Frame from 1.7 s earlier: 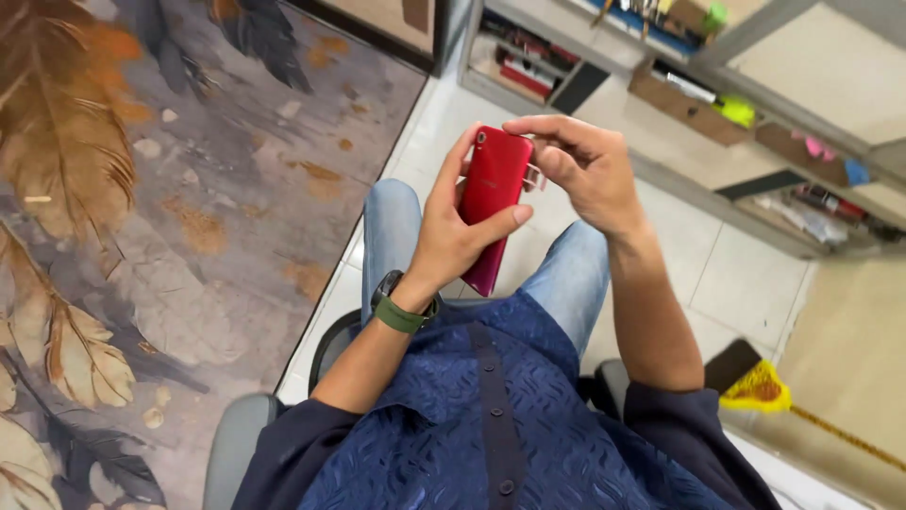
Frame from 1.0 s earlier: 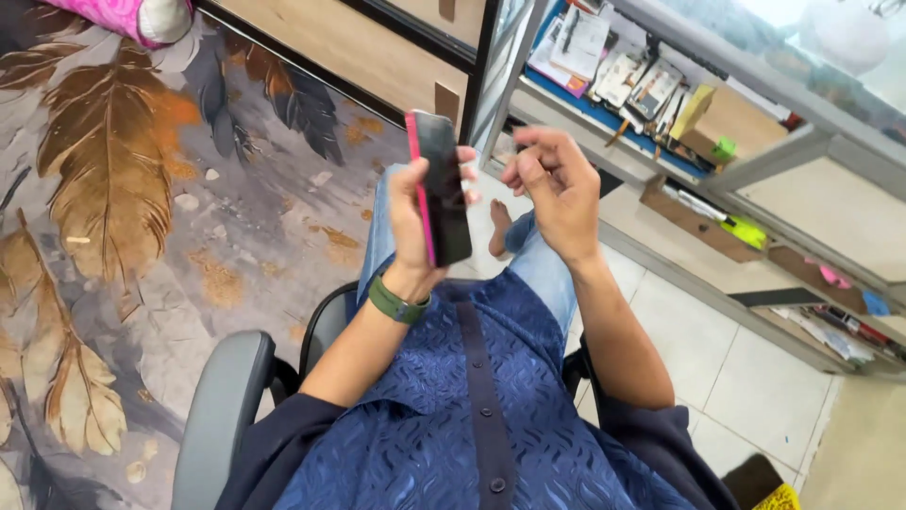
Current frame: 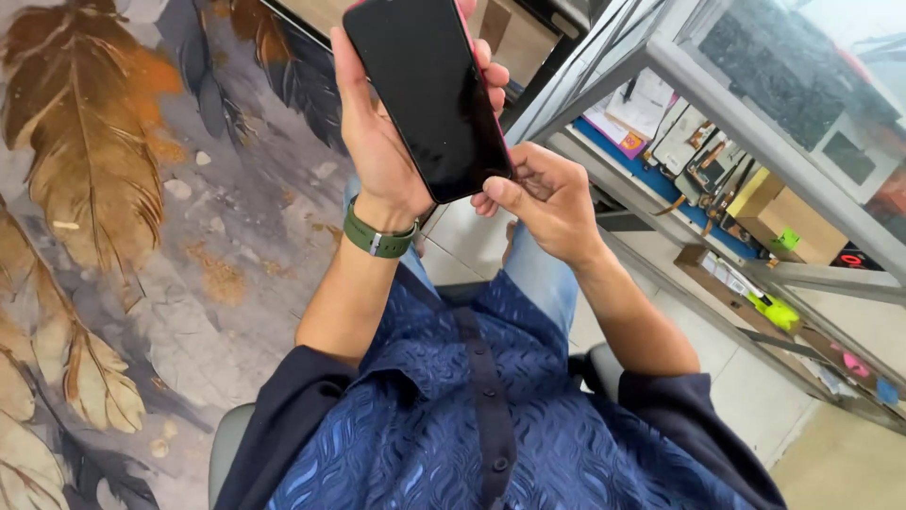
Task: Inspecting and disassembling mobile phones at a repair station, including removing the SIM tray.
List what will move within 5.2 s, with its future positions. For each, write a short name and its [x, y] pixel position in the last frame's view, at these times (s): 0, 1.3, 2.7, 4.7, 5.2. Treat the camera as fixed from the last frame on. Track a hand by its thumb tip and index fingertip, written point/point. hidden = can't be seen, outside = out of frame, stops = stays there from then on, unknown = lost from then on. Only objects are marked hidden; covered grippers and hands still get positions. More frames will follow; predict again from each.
red smartphone: [428, 92] outside outside outside hidden
left hand: [335, 39]/[476, 6] outside outside outside unknown
right hand: [486, 187]/[487, 182] outside outside unknown

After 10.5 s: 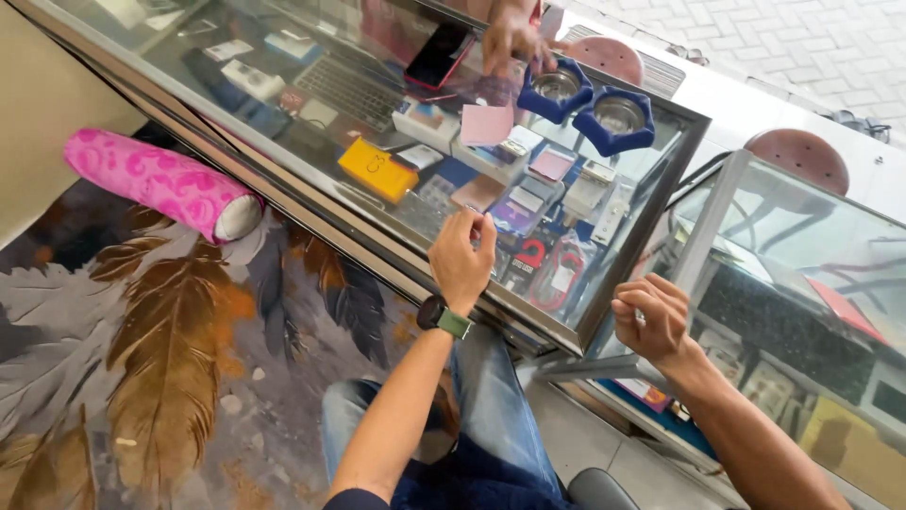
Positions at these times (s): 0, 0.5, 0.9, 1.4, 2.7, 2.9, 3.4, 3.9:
pink paper slip: [486, 125] [486, 125] [486, 125] [485, 104] [564, 273] [534, 272] [503, 276] [485, 281]
left hand: [488, 217]/[483, 235] [487, 215]/[484, 235] [421, 142]/[393, 132] [408, 133]/[407, 144] [500, 293]/[498, 289] [491, 293]/[493, 288] [485, 294]/[487, 290] [474, 295]/[478, 294]
right hand: [613, 302]/[617, 301] [613, 303]/[615, 299] [628, 285]/[627, 280] [630, 272]/[631, 266] outside outside [699, 255]/[749, 211] [495, 296]/[491, 246]

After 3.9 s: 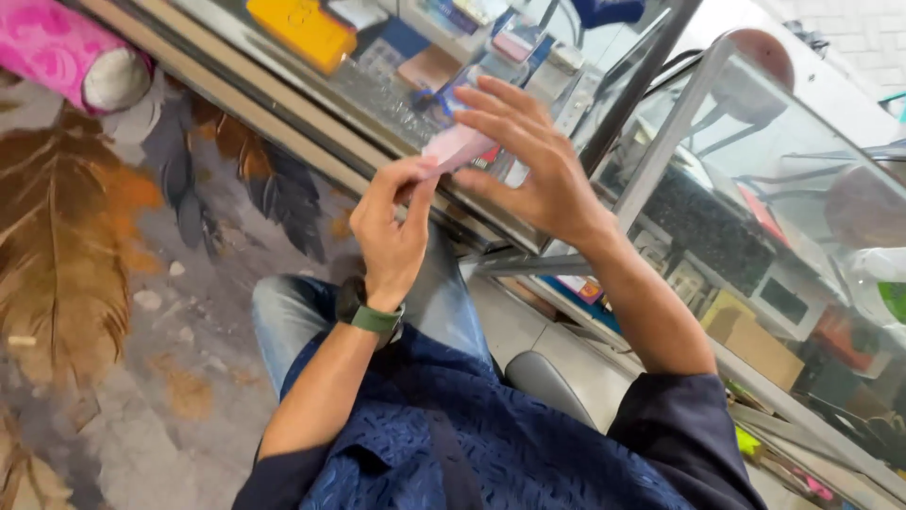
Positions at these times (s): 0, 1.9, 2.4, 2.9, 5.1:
pink paper slip: [456, 146] [565, 298] [562, 360] [552, 364] [477, 363]
left hand: [428, 177]/[432, 176] [545, 304]/[545, 309] [527, 368]/[532, 366] [486, 314]/[498, 299] [467, 222]/[455, 243]

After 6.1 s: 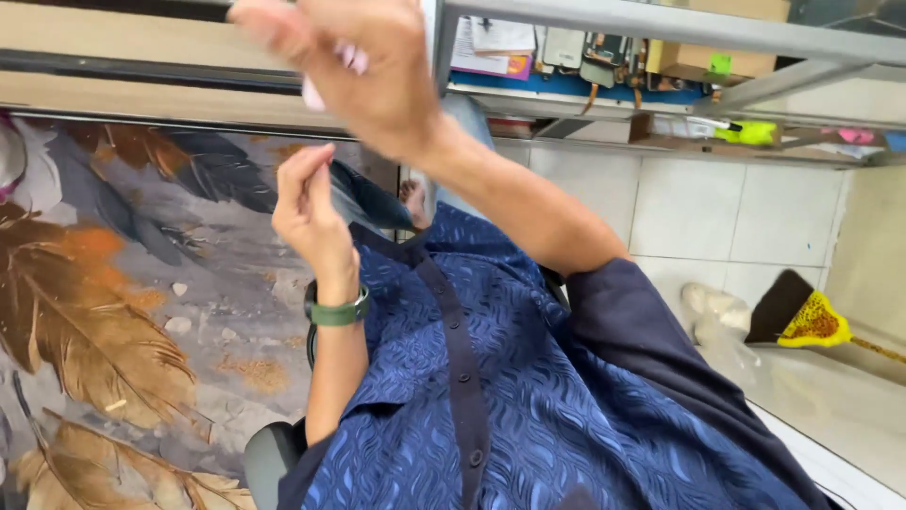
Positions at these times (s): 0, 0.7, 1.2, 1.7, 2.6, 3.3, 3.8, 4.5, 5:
white charging cable: hidden hidden hidden [695, 404] hidden hidden outside outside outside
left hand: [321, 164]/[334, 154] [541, 294]/[552, 243] [706, 455]/[704, 430] [642, 468]/[634, 453] outside outside outside outside outside
right hand: [246, 58]/[318, 102] [560, 313]/[566, 255] [746, 456]/[759, 438] [739, 460]/[754, 454] outside outside outside outside outside

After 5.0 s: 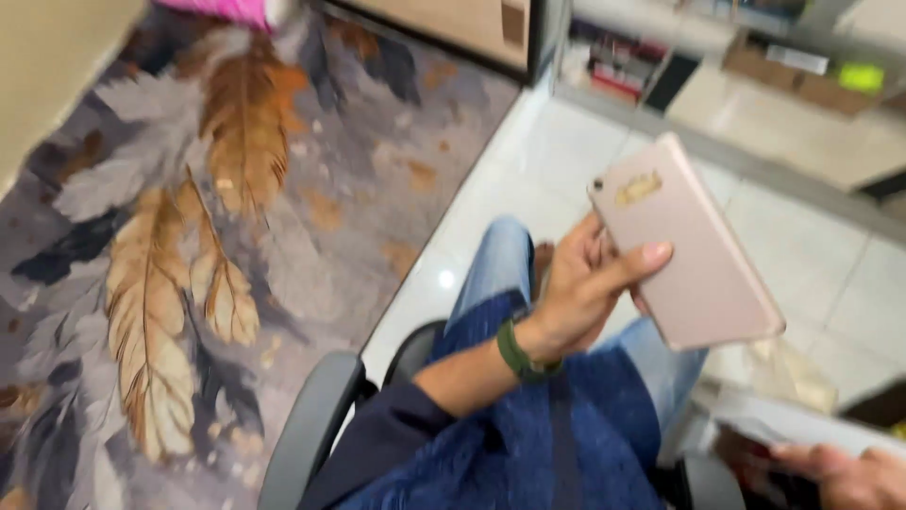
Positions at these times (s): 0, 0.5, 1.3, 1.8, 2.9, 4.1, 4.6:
rose-gold smartphone: [682, 244] [657, 265] [685, 229] [843, 484] outside [704, 421] [604, 346]
white charging cable: [757, 432] [802, 442] outside hidden hidden hidden hidden
left hand: [658, 256]/[653, 211] [640, 240]/[673, 205] [630, 188]/[750, 212] [827, 399]/outside outside [684, 368]/[748, 421] [575, 303]/[651, 342]
right hand: [846, 449]/[827, 457] [848, 452]/[785, 462] [841, 452]/[810, 455] outside outside outside outside

